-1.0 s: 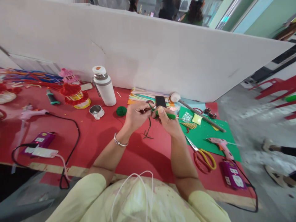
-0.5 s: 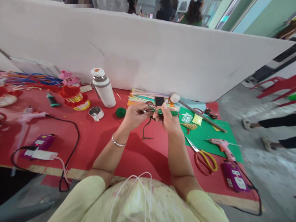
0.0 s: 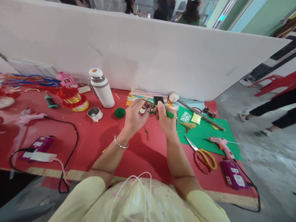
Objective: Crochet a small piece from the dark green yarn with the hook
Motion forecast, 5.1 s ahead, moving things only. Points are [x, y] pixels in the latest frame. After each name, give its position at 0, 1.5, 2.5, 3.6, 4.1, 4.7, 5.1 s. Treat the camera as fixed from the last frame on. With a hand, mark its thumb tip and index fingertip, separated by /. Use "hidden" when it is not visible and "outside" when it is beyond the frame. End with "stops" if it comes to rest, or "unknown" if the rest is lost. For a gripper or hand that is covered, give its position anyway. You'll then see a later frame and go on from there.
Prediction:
dark green crocheted yarn piece: [151, 110] [150, 119] [152, 120] [152, 119] [150, 118] [150, 114] [149, 114]
left hand: [150, 110]/[150, 103] [148, 113]/[151, 107] [147, 114]/[150, 109] [148, 115]/[151, 110] [146, 112]/[148, 108] stops

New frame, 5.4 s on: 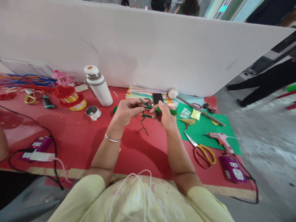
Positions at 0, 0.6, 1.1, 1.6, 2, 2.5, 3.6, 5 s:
green-handled crochet hook: [166, 111] [166, 110] [165, 110] [163, 112] [159, 109] [163, 110] [164, 117] [157, 118]
right hand: [160, 99]/[151, 111] [159, 100]/[153, 111] [159, 99]/[152, 110] [161, 101]/[152, 109] [156, 99]/[155, 108] [155, 104]/[153, 112] [156, 107]/[151, 118] [148, 118]/[145, 115]

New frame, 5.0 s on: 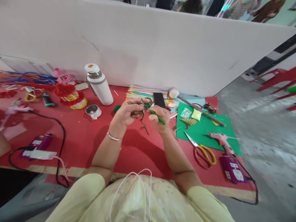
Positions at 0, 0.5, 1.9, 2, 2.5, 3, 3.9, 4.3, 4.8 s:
green-handled crochet hook: [158, 118] [163, 117] [163, 114] [163, 113] [163, 114] [164, 112] [164, 113] [167, 113] [165, 112]
dark green crocheted yarn piece: [147, 107] [145, 109] [151, 109] [151, 109] [151, 112] [150, 113] [147, 113] stops
left hand: [145, 109]/[147, 103] [141, 110]/[144, 106] [151, 106]/[148, 103] [151, 105]/[148, 102] [152, 106]/[151, 101] [151, 106]/[149, 99] [147, 108]/[148, 102] stops
right hand: [150, 117]/[146, 115] [151, 115]/[148, 115] [159, 109]/[152, 111] [160, 108]/[152, 111] [159, 109]/[150, 112] [161, 105]/[151, 112] [154, 113]/[150, 113] [154, 110]/[151, 112] [155, 108]/[150, 111]

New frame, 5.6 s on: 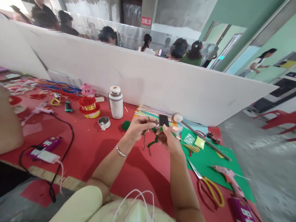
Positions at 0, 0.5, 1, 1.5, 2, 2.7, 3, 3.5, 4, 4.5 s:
green-handled crochet hook: [167, 131] [168, 136] [167, 135] [163, 135] [166, 134] [166, 136] [168, 137] [170, 140] [171, 141] [171, 143]
dark green crocheted yarn piece: [154, 136] [154, 127] [155, 128] [154, 128] [154, 128] [154, 128] [155, 129] [156, 128] [158, 127] [160, 128]
left hand: [156, 124]/[155, 121] [157, 122]/[155, 118] [158, 125]/[156, 121] [157, 124]/[156, 122] [156, 126]/[156, 122] [157, 127]/[157, 123] [156, 127]/[157, 124] [156, 128]/[156, 125] [155, 130]/[154, 128] [154, 131]/[155, 129]
right hand: [163, 125]/[157, 132] [162, 127]/[154, 132] [160, 127]/[156, 134] [157, 134]/[155, 129] [157, 135]/[156, 129] [158, 133]/[155, 130] [159, 136]/[157, 130] [161, 138]/[158, 131] [162, 139]/[158, 133] [163, 142]/[160, 136]

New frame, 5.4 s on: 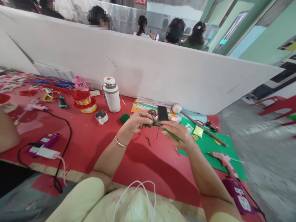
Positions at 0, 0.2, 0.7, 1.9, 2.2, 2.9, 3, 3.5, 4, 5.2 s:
green-handled crochet hook: [171, 134] [172, 136] [170, 135] [172, 136] [172, 136] [174, 134] [175, 133] [171, 138] [173, 128] [173, 129]
dark green crocheted yarn piece: [156, 123] [159, 122] [151, 134] [156, 128] [155, 128] [155, 126] [155, 125] [152, 129] [158, 122] [158, 124]
left hand: [154, 123]/[153, 121] [156, 123]/[155, 120] [155, 122]/[155, 121] [157, 124]/[156, 122] [157, 124]/[154, 124] [156, 122]/[154, 122] [157, 121]/[154, 122] [156, 119]/[153, 121] [160, 121]/[159, 123] [160, 121]/[161, 114]
right hand: [164, 133]/[159, 128] [163, 134]/[159, 127] [163, 134]/[158, 126] [163, 133]/[158, 126] [163, 132]/[159, 125] [165, 130]/[160, 128] [165, 130]/[159, 128] [163, 133]/[159, 127] [167, 124]/[160, 125] [167, 125]/[160, 127]

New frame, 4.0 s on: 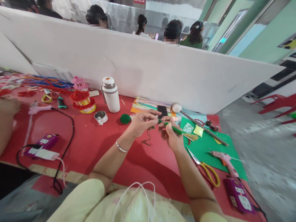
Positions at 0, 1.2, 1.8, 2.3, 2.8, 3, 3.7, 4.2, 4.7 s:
green-handled crochet hook: [173, 128] [173, 129] [173, 131] [168, 133] [164, 135] [163, 140] [170, 132] [168, 130] [169, 128]
dark green crocheted yarn piece: [158, 122] [158, 125] [158, 124] [161, 121] [155, 126] [155, 131] [160, 122] stops
left hand: [160, 121]/[159, 123] [160, 121]/[160, 114] [160, 120]/[160, 112] [161, 121]/[160, 111] [158, 121]/[157, 114] [159, 126]/[159, 120] [162, 124]/[159, 112] stops
right hand: [166, 124]/[159, 125] [167, 125]/[160, 127] [167, 127]/[159, 125] [160, 129]/[157, 126] [159, 130]/[162, 127] [164, 125]/[163, 125] [163, 126]/[160, 128] [164, 125]/[155, 126] [166, 127]/[157, 127]

